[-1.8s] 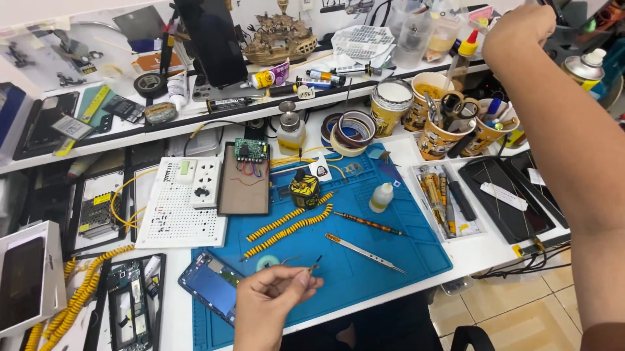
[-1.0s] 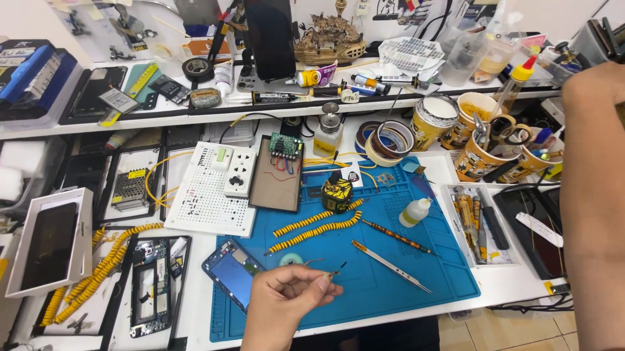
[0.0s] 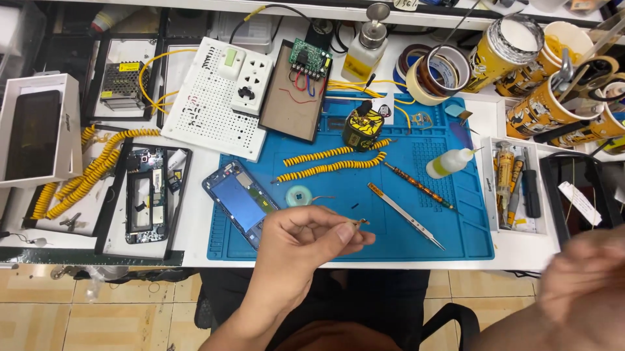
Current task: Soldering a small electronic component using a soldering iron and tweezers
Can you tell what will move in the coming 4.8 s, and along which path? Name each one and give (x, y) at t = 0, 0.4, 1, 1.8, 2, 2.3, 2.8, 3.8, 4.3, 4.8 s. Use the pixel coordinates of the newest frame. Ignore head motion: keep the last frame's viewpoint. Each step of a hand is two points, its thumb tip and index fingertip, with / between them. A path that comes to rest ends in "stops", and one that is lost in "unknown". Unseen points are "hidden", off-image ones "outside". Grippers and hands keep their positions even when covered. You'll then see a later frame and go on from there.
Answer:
black and yellow soldering iron: hidden (512, 302) (539, 245) (553, 280) (539, 262) (576, 290) (601, 215) (474, 208) (447, 229) (460, 255)
small metal electronic component: (359, 223) (376, 226) (346, 189) (383, 217) (396, 225) (401, 232) (417, 196) (385, 173) (366, 171) (366, 176)
left hand: (353, 230)/(355, 225) (370, 235)/(374, 229) (339, 199)/(342, 198) (378, 226)/(377, 224) (389, 234)/(389, 230) (393, 238)/(394, 235) (406, 203)/(411, 207) (377, 176)/(377, 181) (360, 175)/(361, 179) (358, 181)/(359, 184)
right hand: outside/(624, 247) (525, 329)/(514, 293) (535, 248)/(531, 231) (592, 301)/(524, 264) (582, 280)/(557, 263) (583, 306)/(579, 275) (621, 242)/(557, 214) (516, 216)/(476, 215) (465, 234)/(452, 236) (459, 256)/(444, 262)

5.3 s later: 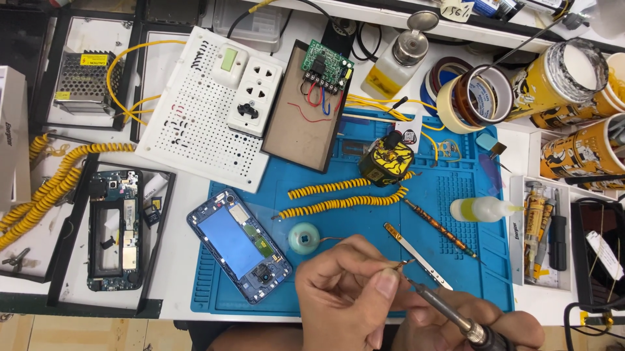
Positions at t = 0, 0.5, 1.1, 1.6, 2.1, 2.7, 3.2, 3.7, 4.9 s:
black and yellow soldering iron: (499, 343) (500, 343) (508, 337) (510, 334) (507, 332) stops
left hand: (396, 268)/(391, 275) (400, 271)/(395, 276) (405, 271)/(396, 276) stops
right hand: (499, 343)/(504, 332) (513, 346)/(521, 343) (485, 334)/(498, 317) (525, 324)/(473, 300) (503, 329)/(515, 321) (540, 325)/(499, 330) (549, 337)/(526, 321) (464, 300)/(455, 313) (516, 322)/(480, 320)

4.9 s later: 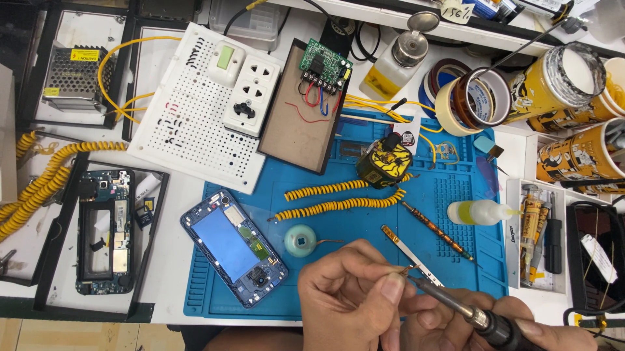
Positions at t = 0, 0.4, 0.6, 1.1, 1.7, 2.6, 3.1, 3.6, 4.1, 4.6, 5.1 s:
black and yellow soldering iron: (502, 331) (501, 332) (500, 331) (502, 333) (502, 333) (503, 335) (505, 335) (503, 336) (504, 336) (504, 334) outside
right hand: (512, 322)/(476, 321) (540, 328)/(505, 333) (494, 317)/(503, 306) (541, 328)/(489, 328) (542, 327)/(491, 329) (541, 329)/(502, 336) (558, 337)/(507, 332) outside/(404, 336) (444, 303)/(488, 322) (404, 295)/(496, 309) outside

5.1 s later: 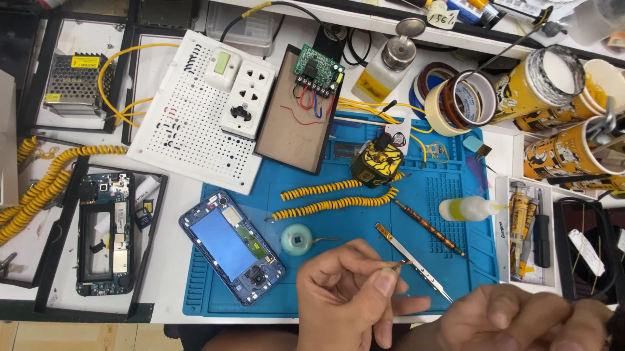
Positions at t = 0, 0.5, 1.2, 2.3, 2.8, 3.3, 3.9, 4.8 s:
black and yellow soldering iron: (617, 330) (513, 281) (520, 282) (535, 300) (525, 311) (521, 303) (542, 320) (546, 330)
small metal electronic component: (402, 263) (430, 309) (440, 316) (463, 326) (459, 346) (459, 349) outside outside
left hand: (394, 271)/(388, 278) (424, 314)/(418, 315) (430, 323)/(428, 321) (440, 330)/(412, 291) (438, 340)/(399, 309) (449, 350)/(400, 316) outside/(415, 319) outside/(417, 322)
right hand: outside (452, 322)/(488, 311) (453, 322)/(499, 322) (483, 338)/(520, 325) outside/(511, 337) (479, 349)/(514, 333) outside/(527, 350) outside

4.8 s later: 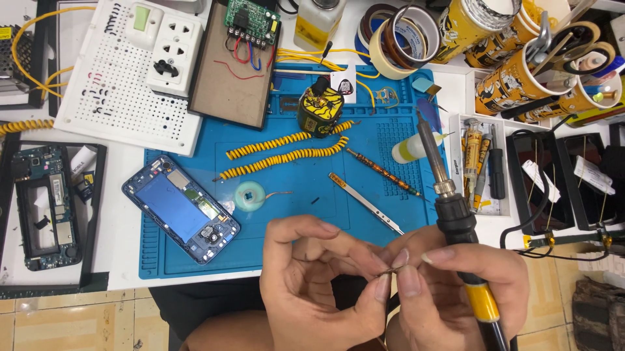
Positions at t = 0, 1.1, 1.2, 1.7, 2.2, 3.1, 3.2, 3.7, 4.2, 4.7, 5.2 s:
black and yellow soldering iron: (458, 224) (488, 216) (483, 218) (461, 232) (454, 229) (458, 228) (454, 226) (462, 217) (473, 228) (473, 229) (507, 233)
small metal electronic component: (393, 270) (394, 251) (390, 254) (401, 271) (408, 258) (404, 286) (404, 288) (415, 282) (423, 287) (420, 287) (408, 268)
left hand: (391, 275)/(336, 235) (376, 251)/(329, 214) (376, 256)/(330, 214) (394, 287)/(352, 236) (402, 279)/(403, 256) (396, 307)/(400, 296) (400, 314)/(405, 301) (408, 302)/(406, 287) (414, 302)/(413, 297) (411, 299)/(409, 299) (400, 276)/(392, 279)
right hand: (406, 267)/(442, 260) (427, 257)/(462, 239) (421, 259)/(459, 241) (404, 271)/(441, 259) (405, 258)/(441, 250) (409, 280)/(444, 261) (410, 279)/(445, 261) (428, 269)/(461, 248) (433, 280)/(466, 266) (433, 283)/(466, 267) (537, 290)/(512, 230)

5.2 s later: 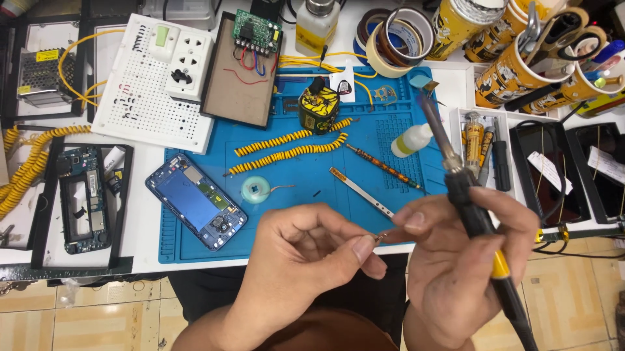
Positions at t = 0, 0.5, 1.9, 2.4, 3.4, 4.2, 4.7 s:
black and yellow soldering iron: (468, 200) (425, 221) (407, 199) (374, 199) (375, 205) (404, 205) (356, 144)
small metal electronic component: (381, 236) (322, 169) (292, 165) (289, 166) (287, 165) (291, 167) (297, 167)
left hand: (373, 243)/(367, 246) (313, 176)/(316, 180) (287, 167)/(290, 178) (285, 168)/(288, 181) (280, 170)/(282, 179) (287, 171)/(285, 177) (295, 177)/(296, 170)
right hand: (488, 247)/(476, 200) (446, 252)/(436, 218) (410, 218)/(410, 207) (379, 207)/(398, 196) (385, 215)/(398, 203) (407, 223)/(415, 199) (318, 182)/(349, 164)

